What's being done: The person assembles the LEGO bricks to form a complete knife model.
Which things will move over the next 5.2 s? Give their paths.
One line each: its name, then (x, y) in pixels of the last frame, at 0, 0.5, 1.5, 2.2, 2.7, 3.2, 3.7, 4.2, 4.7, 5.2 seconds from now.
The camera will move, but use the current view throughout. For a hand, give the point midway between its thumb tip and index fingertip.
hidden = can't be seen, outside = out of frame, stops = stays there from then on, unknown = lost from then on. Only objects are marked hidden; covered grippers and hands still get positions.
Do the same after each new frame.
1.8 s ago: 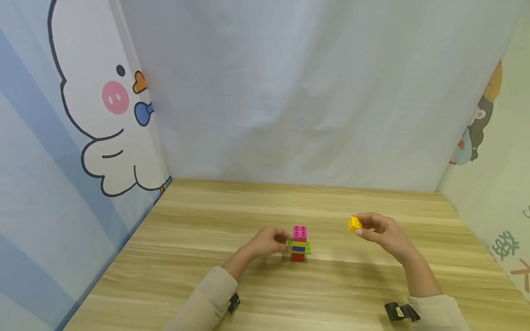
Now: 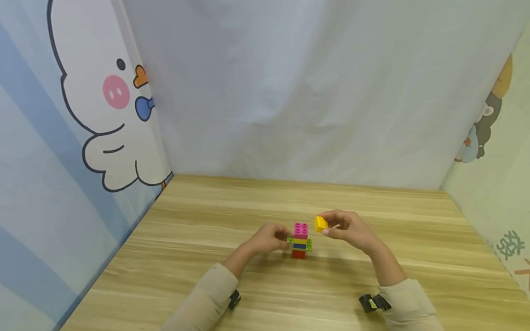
yellow sloped LEGO brick: (320, 223) (308, 221) (302, 222) (301, 224) (301, 223) (302, 223) (301, 225) (302, 225) (302, 225) (301, 220)
right hand: (314, 222) (304, 219) (297, 219) (294, 219) (296, 219) (296, 220) (296, 222) (296, 222) (297, 223) (296, 216)

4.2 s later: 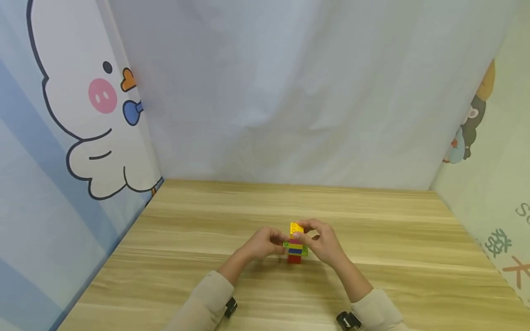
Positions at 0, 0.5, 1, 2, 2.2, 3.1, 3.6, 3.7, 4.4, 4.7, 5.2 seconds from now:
yellow sloped LEGO brick: (296, 229) (296, 228) (295, 223) (297, 213) (297, 211) (299, 208) (300, 211) (300, 212) (300, 216) stops
multicolored LEGO knife assembly: (295, 248) (295, 248) (295, 246) (295, 238) (295, 236) (298, 232) (299, 233) (299, 234) (300, 237) stops
left hand: (284, 241) (284, 241) (282, 239) (286, 237) (287, 235) (290, 231) (292, 233) (292, 234) stops
right hand: (291, 226) (291, 227) (290, 220) (290, 214) (291, 214) (294, 212) (295, 214) (295, 215) (295, 218) stops

